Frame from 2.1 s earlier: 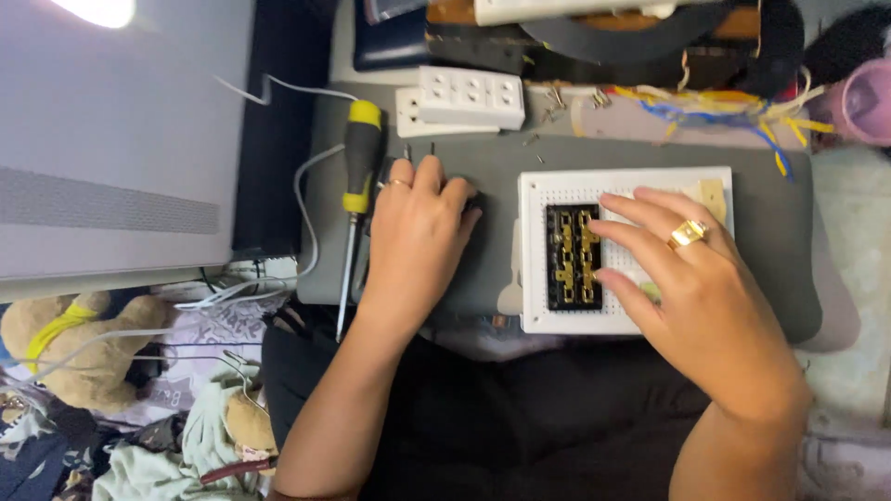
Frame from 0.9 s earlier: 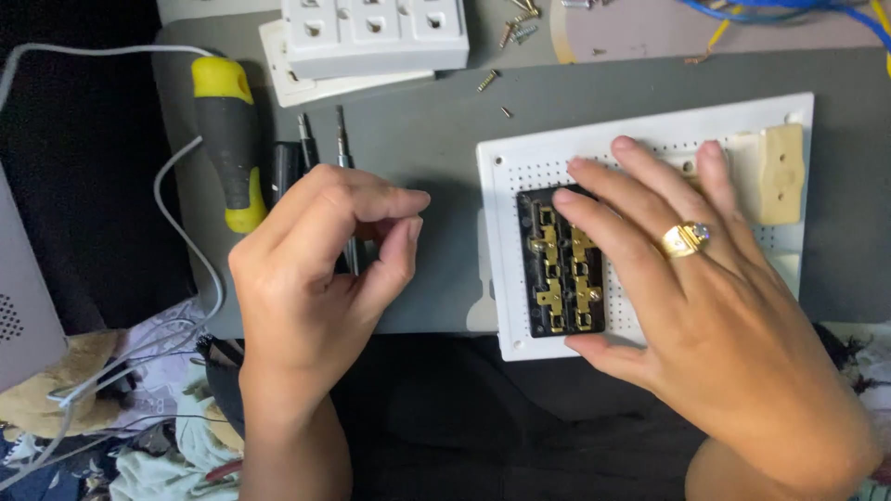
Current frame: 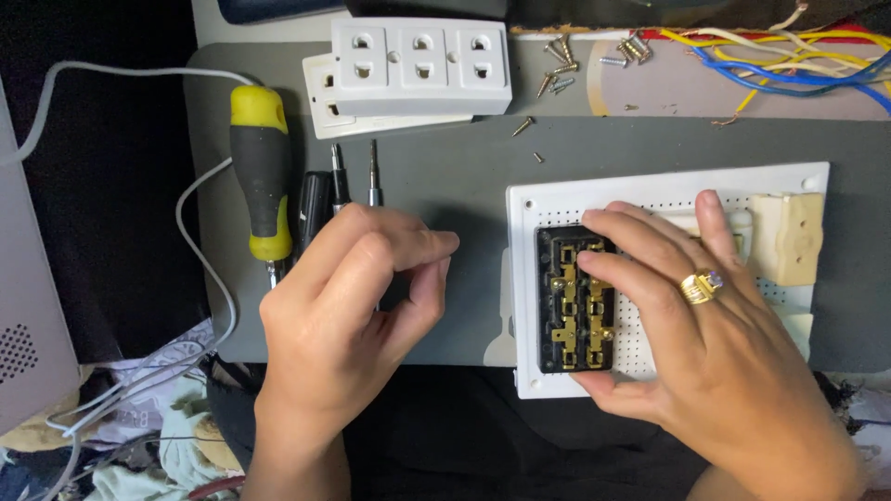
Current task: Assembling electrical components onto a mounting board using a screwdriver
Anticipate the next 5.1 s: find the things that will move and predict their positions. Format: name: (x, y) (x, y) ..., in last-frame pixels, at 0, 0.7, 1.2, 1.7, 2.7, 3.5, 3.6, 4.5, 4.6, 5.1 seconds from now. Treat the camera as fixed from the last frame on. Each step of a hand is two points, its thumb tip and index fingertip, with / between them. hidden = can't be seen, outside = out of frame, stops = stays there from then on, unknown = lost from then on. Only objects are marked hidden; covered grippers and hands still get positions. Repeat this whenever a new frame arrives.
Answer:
small silver screw: hidden hidden (394, 293) (387, 311) hidden hidden hidden (548, 367) stops
left hand: (429, 240)/(437, 253) (455, 263)/(459, 253) (408, 274)/(400, 259) (395, 309)/(392, 271) (536, 346)/(542, 366) (559, 343)/(545, 360) (560, 342)/(539, 362) (568, 400)/(569, 265) (563, 408)/(571, 261) (499, 332)/(505, 334)
right hand: (575, 369)/(592, 262) (580, 376)/(584, 275) (580, 374)/(590, 292) (580, 350)/(598, 301) (556, 358)/(594, 292) (567, 366)/(609, 278) (569, 370)/(609, 278) (576, 388)/(621, 267) (643, 400)/(740, 278) outside

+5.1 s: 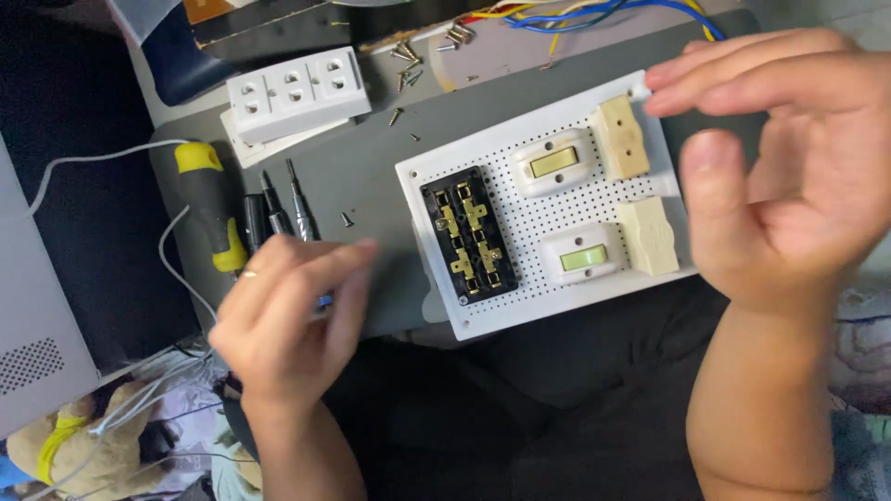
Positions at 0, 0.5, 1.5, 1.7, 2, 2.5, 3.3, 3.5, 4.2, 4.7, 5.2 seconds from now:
yellow and black screwdriver: (219, 230) (219, 230) (219, 230) (203, 207) (207, 199) (201, 202) (212, 374) (284, 359) (267, 334) (319, 342) hidden
left hand: (362, 252)/(370, 254) (305, 241)/(323, 249) (266, 275)/(236, 253) (270, 266)/(238, 259) (275, 249)/(244, 259) (230, 239)/(193, 242) (345, 356)/(138, 398) (406, 366)/outside (402, 343)/(2, 488) (405, 365)/(89, 481) unknown
right hand: (711, 118)/(729, 97) (534, 252)/(563, 163) (467, 316)/(443, 233) (467, 309)/(446, 225) (464, 303)/(445, 231) (464, 295)/(449, 239) (477, 288)/(450, 259) (479, 291)/(455, 257) (477, 294)/(456, 256) (479, 292)/(459, 258) (479, 288)/(442, 254)

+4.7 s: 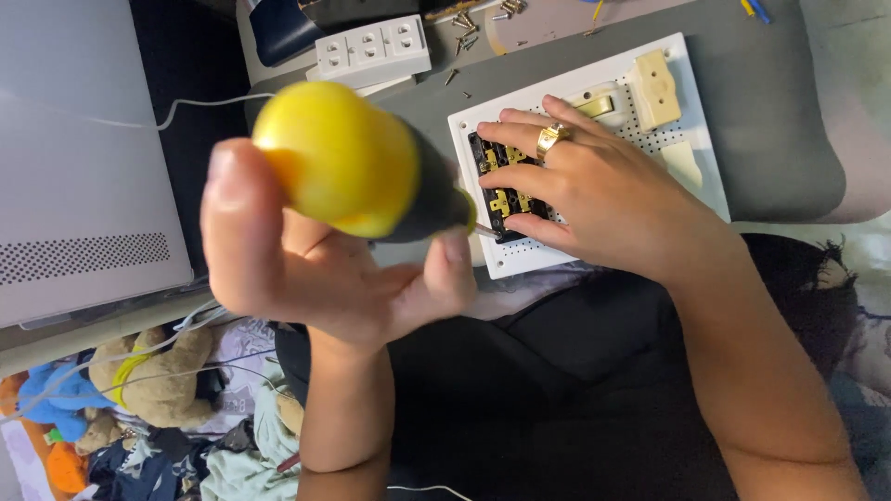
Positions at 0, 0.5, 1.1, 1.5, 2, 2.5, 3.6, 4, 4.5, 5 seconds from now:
yellow and black screwdriver: (383, 178) (408, 256) (363, 295) (413, 284) (441, 313) (409, 366) (408, 334) (401, 329) hidden hidden
left hand: (444, 226)/(238, 208) (448, 320)/(380, 244) (445, 323)/(420, 345) (517, 324)/(452, 326) (527, 372)/(476, 334) (464, 401)/(433, 328) (488, 352)/(415, 284) (482, 341)/(428, 254) (445, 247)/(485, 230) (447, 237)/(447, 250)
right hand: (509, 222)/(493, 190) (509, 217)/(478, 185) (509, 214)/(479, 172) (511, 210)/(466, 174) (507, 223)/(467, 152) (496, 219)/(462, 151) (502, 219)/(471, 181) (491, 219)/(458, 147) (495, 254)/(459, 180) (513, 190)/(492, 148)

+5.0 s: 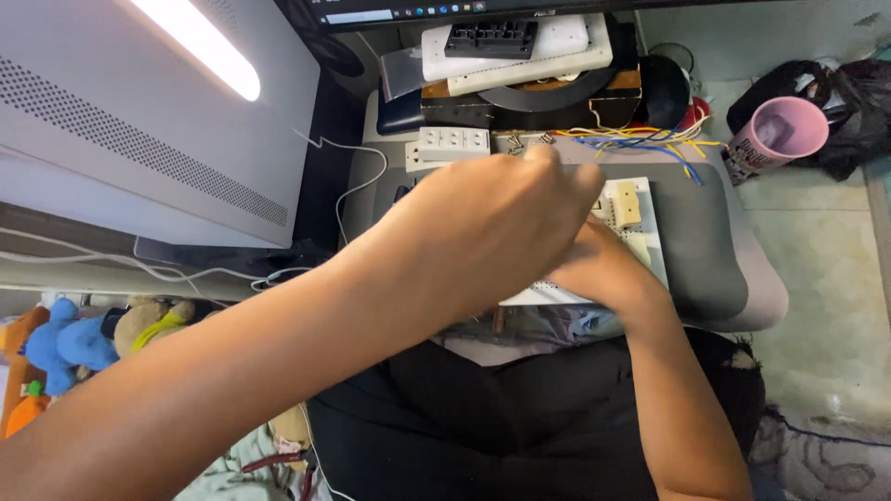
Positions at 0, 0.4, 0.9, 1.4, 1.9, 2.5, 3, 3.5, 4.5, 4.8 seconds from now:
left hand: (525, 223)/(521, 232) (533, 241)/(526, 207) (540, 233)/(538, 220) (505, 243)/(556, 240) (501, 250)/(558, 261) (519, 236)/(539, 232) (516, 244)/(556, 249) (513, 260)/(567, 269) (553, 272)/(538, 245) (523, 253)/(547, 237)
right hand: (530, 264)/(521, 231) (535, 270)/(525, 238) (534, 273)/(524, 243) (538, 274)/(528, 245) (539, 276)/(530, 249) (539, 273)/(531, 248) (543, 271)/(535, 248) (546, 268)/(540, 246) (553, 262)/(549, 243) (554, 254)/(550, 237)

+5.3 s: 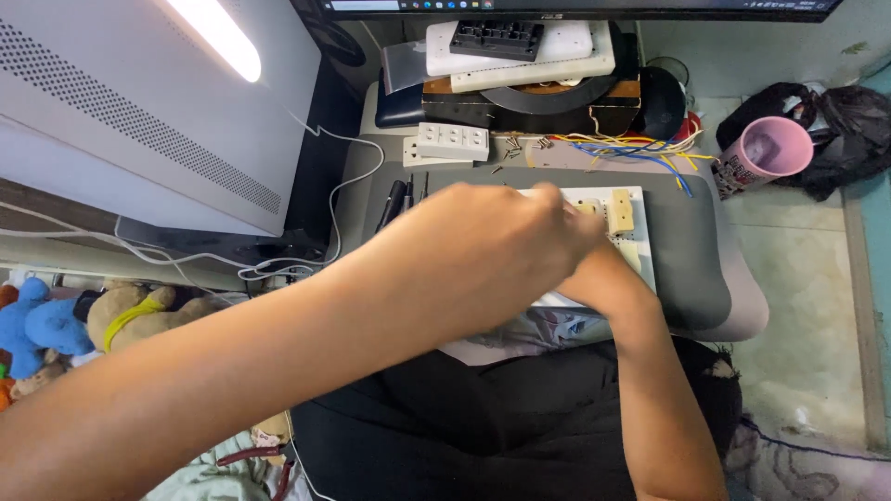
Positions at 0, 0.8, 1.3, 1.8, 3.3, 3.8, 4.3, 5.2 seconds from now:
yellow and black screwdriver: hidden (407, 131) (407, 120) hidden (327, 202) (323, 112) (362, 132) (412, 121)
small silver screw: hidden (454, 206) (454, 206) (454, 206) hidden (512, 203) (513, 212) (510, 201)
left hand: (551, 264)/(548, 242) (425, 118)/(404, 73) (406, 107)/(411, 124) unknown
right hand: (527, 248)/(524, 226) (526, 280)/(531, 204) (523, 267)/(524, 204) (537, 225)/(528, 214) (460, 198)/(454, 194) (513, 201)/(516, 203) (516, 204)/(519, 201) (508, 195)/(508, 196)

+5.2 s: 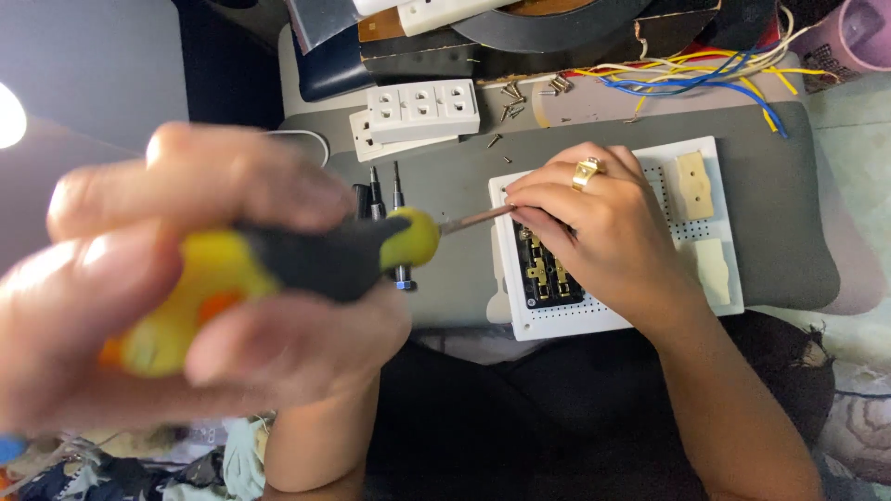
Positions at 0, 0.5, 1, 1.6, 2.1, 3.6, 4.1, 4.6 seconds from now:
yellow and black screwdriver: (306, 264) (372, 103) (422, 82) (618, 154) (601, 133) (539, 226) (551, 212) (531, 253)
left hand: (127, 338)/(70, 276) (422, 50)/(341, 22) (489, 24)/outside (717, 162)/(669, 119) (607, 174)/(607, 123) (550, 160)/(601, 124) (560, 178)/(593, 128) (595, 138)/(540, 128)
right hand: (509, 205)/(510, 208) (514, 200)/(504, 203) (513, 201)/(512, 210) (516, 324)/(519, 189) stops

